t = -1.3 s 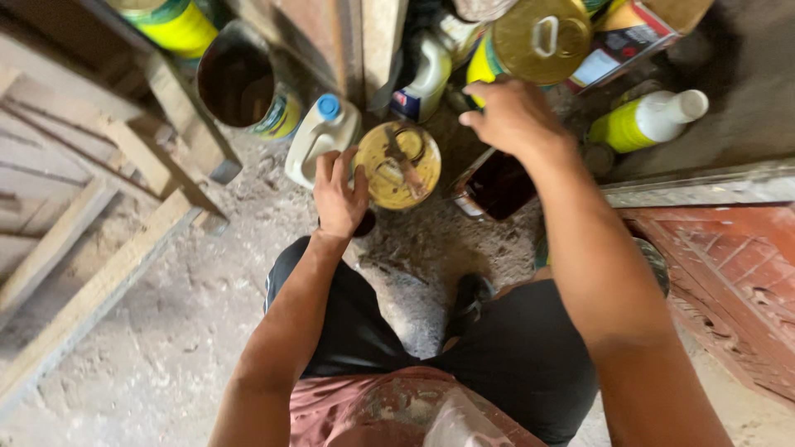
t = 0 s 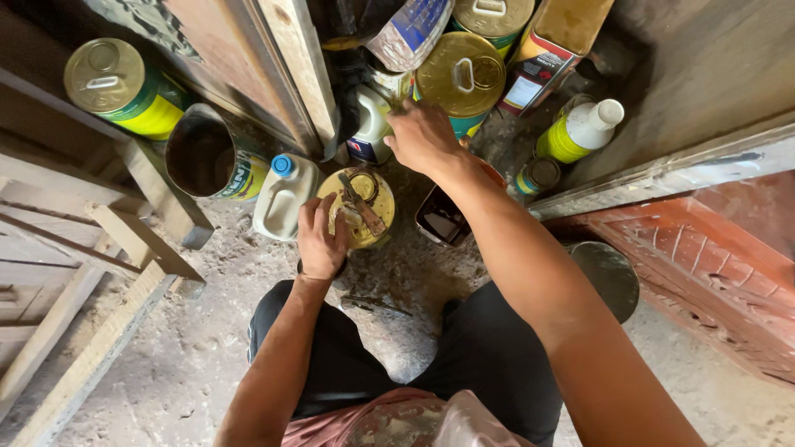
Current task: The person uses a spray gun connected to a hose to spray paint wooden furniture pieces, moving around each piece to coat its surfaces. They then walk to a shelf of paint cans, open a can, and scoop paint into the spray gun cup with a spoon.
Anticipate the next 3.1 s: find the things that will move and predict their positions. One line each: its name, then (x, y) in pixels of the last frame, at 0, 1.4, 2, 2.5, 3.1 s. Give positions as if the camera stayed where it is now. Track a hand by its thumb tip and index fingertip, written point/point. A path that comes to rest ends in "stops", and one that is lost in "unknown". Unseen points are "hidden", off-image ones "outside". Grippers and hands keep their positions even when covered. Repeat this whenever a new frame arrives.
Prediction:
purple-labelled plastic tub with a yellow-handled scraper: (407, 31) outside outside outside outside
left hand: (340, 216)/(333, 193) outside outside (408, 20)/outside (424, 9)/outside
right hand: (387, 139)/(388, 114) (490, 17)/(500, 38) outside outside/(463, 12) (507, 74)/(530, 47)

